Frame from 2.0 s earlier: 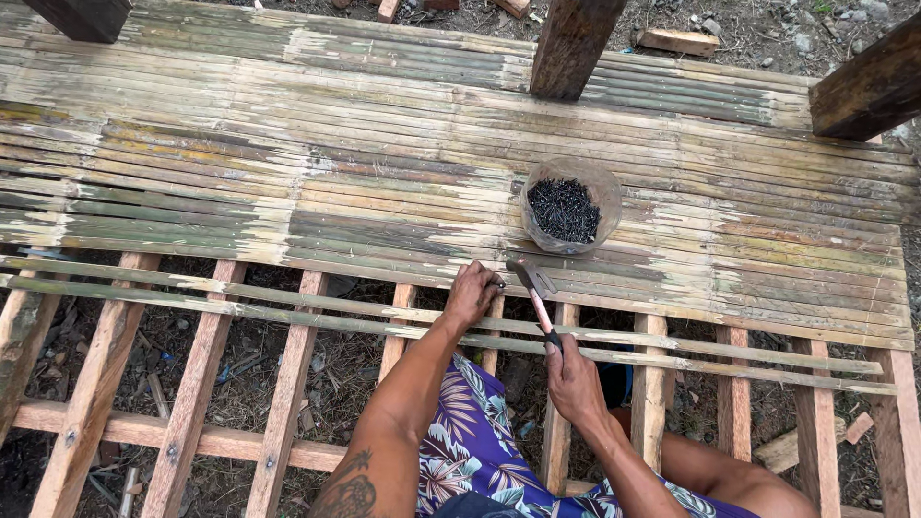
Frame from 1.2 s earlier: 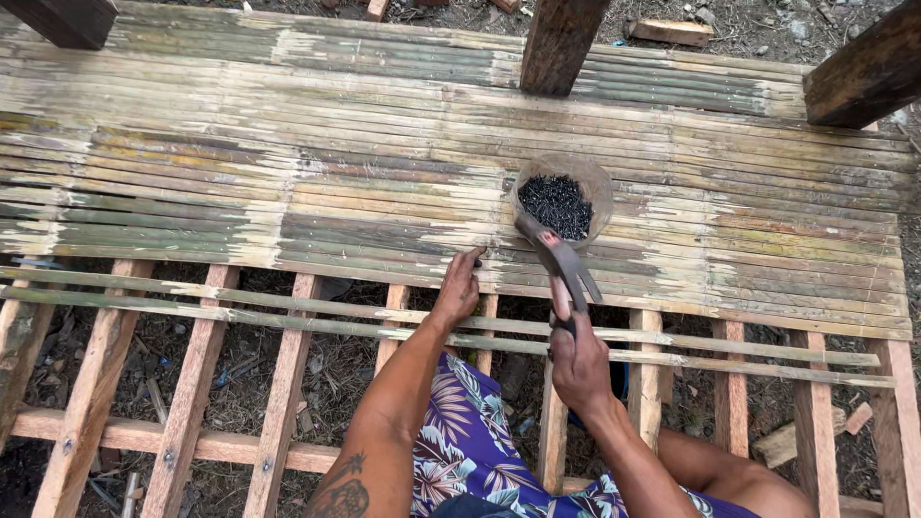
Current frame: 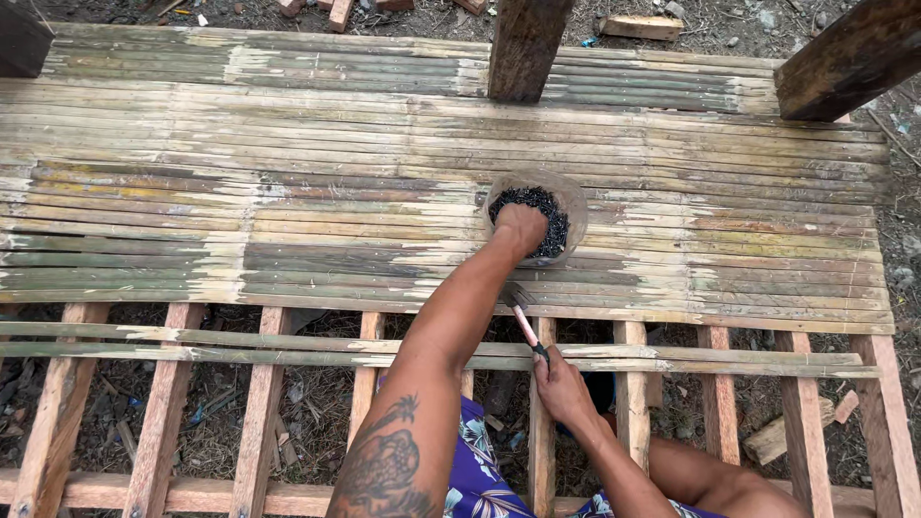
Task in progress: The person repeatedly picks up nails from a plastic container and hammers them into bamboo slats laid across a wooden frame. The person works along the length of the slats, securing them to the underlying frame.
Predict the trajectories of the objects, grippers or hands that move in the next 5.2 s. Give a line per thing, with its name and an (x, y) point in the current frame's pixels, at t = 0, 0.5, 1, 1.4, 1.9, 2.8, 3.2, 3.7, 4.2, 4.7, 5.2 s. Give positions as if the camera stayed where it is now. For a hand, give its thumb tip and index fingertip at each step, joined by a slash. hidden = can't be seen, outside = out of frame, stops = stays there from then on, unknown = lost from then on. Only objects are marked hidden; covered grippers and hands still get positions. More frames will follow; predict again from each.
claw hammer with black grip: (528, 329) (522, 318) (432, 318) (400, 308) (405, 278) (440, 288) (505, 297) (511, 298) (465, 285) (333, 273) (301, 267)
small dark nail: hidden hidden hidden hidden hidden hidden hidden hidden (347, 249) (279, 261) (283, 259)
left hand: (534, 229)/(532, 232) (526, 199)/(524, 189) (372, 292)/(370, 280) (376, 292)/(372, 281) (349, 288)/(354, 283) (342, 286)/(351, 279) (498, 235)/(501, 228) (523, 210)/(525, 216) (347, 256)/(343, 241) (276, 269)/(277, 263) (284, 266)/(286, 263)
right hand: (538, 354)/(543, 362) (532, 350)/(535, 361) (451, 347)/(461, 347) (421, 327)/(431, 333) (421, 298)/(440, 299) (449, 303)/(464, 304) (520, 316)/(530, 316) (523, 320)/(532, 324) (477, 313)/(492, 321) (359, 303)/(374, 306) (320, 293)/(332, 288)

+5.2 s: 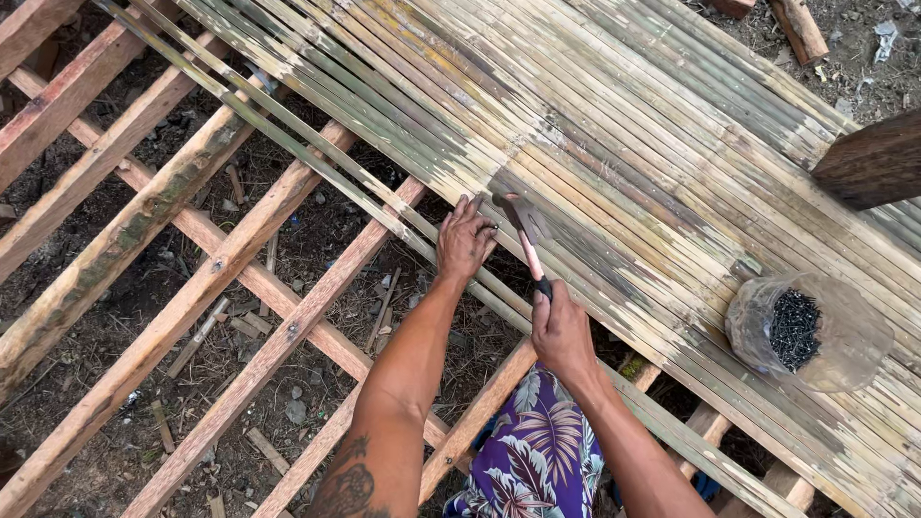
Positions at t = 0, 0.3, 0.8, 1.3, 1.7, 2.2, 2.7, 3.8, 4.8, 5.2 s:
claw hammer with black grip: (532, 258) (547, 246) (567, 217) (598, 247) (620, 310) (682, 404) (674, 399) (474, 204) (508, 247) (510, 239)
left hand: (491, 232)/(494, 230) (471, 231)/(475, 203) (457, 240)/(477, 206) (450, 249)/(473, 207) (497, 255)/(498, 216) (740, 351)/(742, 347) (775, 345)/(778, 333) (427, 183)/(428, 182) (410, 186)/(399, 151) (411, 194)/(400, 158)
right hand: (537, 293)/(545, 292) (556, 294)/(561, 303) (567, 270)/(564, 278) (580, 288)/(572, 277) (625, 346)/(632, 355) (686, 436)/(688, 442) (676, 433)/(675, 442) (486, 233)/(496, 244) (489, 249)/(483, 233) (495, 243)/(490, 234)

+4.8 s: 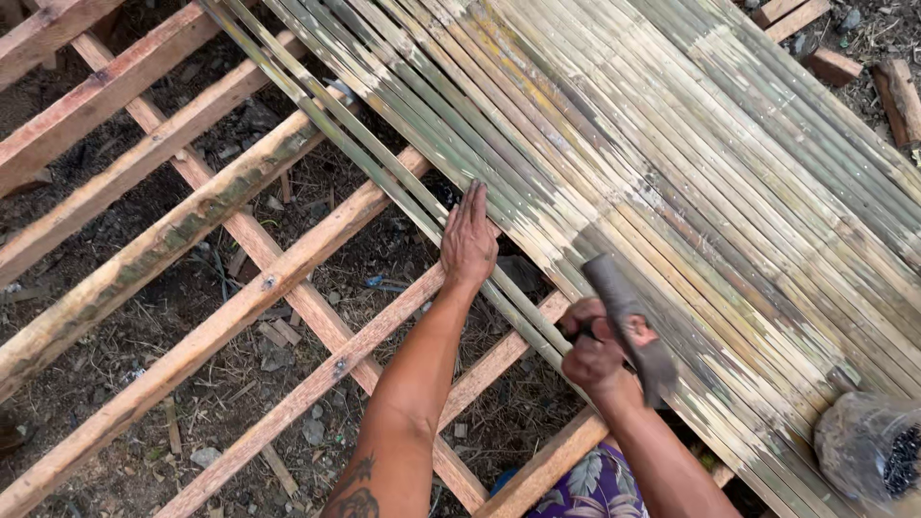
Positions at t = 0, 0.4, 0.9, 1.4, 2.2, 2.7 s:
claw hammer with black grip: (607, 325) (616, 321) (569, 280) outside outside outside
left hand: (480, 214)/(475, 176) (478, 222)/(474, 183) (472, 221)/(470, 181) (828, 468)/(850, 466) (822, 479)/(817, 471) outside
right hand: (586, 325)/(577, 301) (599, 323)/(589, 308) (585, 329)/(594, 322) outside outside outside

